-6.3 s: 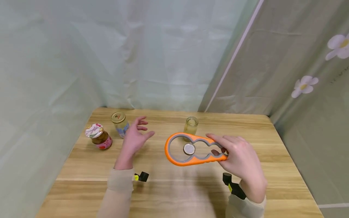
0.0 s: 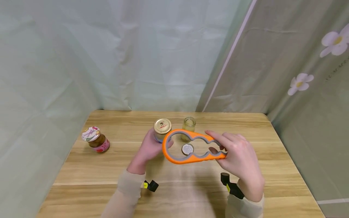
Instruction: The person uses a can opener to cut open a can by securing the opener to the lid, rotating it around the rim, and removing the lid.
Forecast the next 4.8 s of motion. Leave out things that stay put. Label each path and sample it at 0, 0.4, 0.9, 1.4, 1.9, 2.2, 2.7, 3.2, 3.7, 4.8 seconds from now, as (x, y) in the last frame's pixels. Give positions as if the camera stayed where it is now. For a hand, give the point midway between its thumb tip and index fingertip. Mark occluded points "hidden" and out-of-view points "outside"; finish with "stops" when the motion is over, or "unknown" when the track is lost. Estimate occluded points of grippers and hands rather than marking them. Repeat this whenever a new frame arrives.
orange and gray jar opener: (194, 147) (194, 145) (194, 146) (192, 147) (189, 148) (188, 147) (188, 146) (188, 147) (188, 148) (187, 152)
glass jar with blue label: (162, 134) (176, 142) (184, 149) (187, 152) (187, 154) (187, 153) (186, 153) (186, 153) (186, 154) (184, 157)
gold jar lid with red logo: (162, 126) (177, 135) (188, 144) (192, 147) (193, 148) (192, 147) (191, 147) (191, 148) (191, 149) (190, 152)
left hand: (166, 137) (178, 143) (187, 151) (190, 155) (191, 158) (190, 158) (188, 157) (189, 158) (190, 159) (191, 161)
right hand: (204, 141) (203, 140) (202, 141) (203, 143) (202, 143) (200, 145) (198, 145) (198, 146) (197, 146) (197, 149)

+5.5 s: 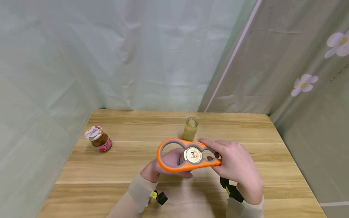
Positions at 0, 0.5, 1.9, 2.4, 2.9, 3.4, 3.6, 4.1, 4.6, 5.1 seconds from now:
orange and gray jar opener: (189, 155) (189, 156) (189, 158) (190, 156) (191, 154) (192, 153) (193, 152) (195, 148) stops
glass jar with blue label: (185, 159) (185, 159) (184, 160) (182, 159) (178, 152) (175, 141) (173, 138) (172, 133) (168, 131) (170, 129)
gold jar lid with red logo: (193, 155) (193, 156) (193, 157) (194, 156) (195, 153) (196, 153) (197, 152) (199, 148) stops
left hand: (194, 164) (194, 164) (191, 166) (188, 163) (181, 159) (179, 148) (175, 145) (171, 139) (167, 134) (169, 130)
right hand: (200, 151) (201, 152) (199, 152) (199, 149) (202, 148) (202, 147) (203, 146) (206, 142) stops

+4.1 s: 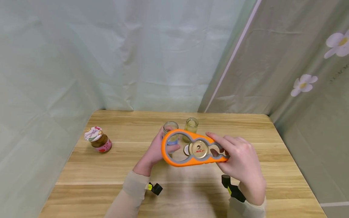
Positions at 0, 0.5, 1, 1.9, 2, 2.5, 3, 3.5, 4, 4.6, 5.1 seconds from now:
glass jar with blue label: (172, 134) (168, 132) (169, 130) stops
left hand: (171, 140) (167, 135) (169, 131) (167, 128) (168, 128) (168, 128) (168, 128) (163, 123) (157, 118) (152, 116) (157, 129)

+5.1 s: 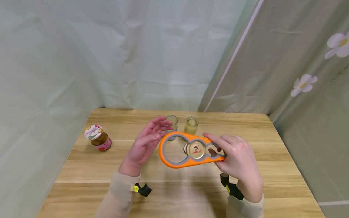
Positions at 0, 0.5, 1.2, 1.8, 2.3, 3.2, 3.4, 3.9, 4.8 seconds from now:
orange and gray jar opener: (193, 150) (194, 149) (192, 150) (189, 154) (188, 154) (186, 157) stops
gold jar lid with red logo: (196, 150) (198, 149) (196, 150) (192, 154) (191, 154) (190, 156) (191, 156) (191, 157) (188, 155)
left hand: (157, 127) (173, 136) (179, 145) (179, 146) (182, 148) (186, 150) stops
right hand: (203, 143) (204, 142) (201, 143) (198, 146) (197, 146) (194, 148) (194, 149) (196, 149) (197, 147)

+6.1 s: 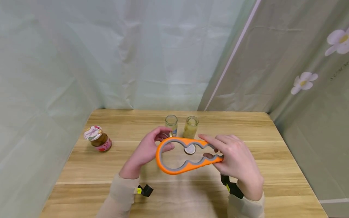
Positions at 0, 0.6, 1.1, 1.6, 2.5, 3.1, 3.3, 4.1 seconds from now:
orange and gray jar opener: (189, 154) (191, 152) (191, 153) (191, 153) (194, 150) stops
gold jar lid with red logo: (167, 139) (168, 141) (170, 145) (173, 147) stops
left hand: (167, 139) (167, 142) (170, 148) (173, 150) (170, 151) stops
right hand: (197, 146) (197, 145) (198, 145) (199, 146) (204, 146) stops

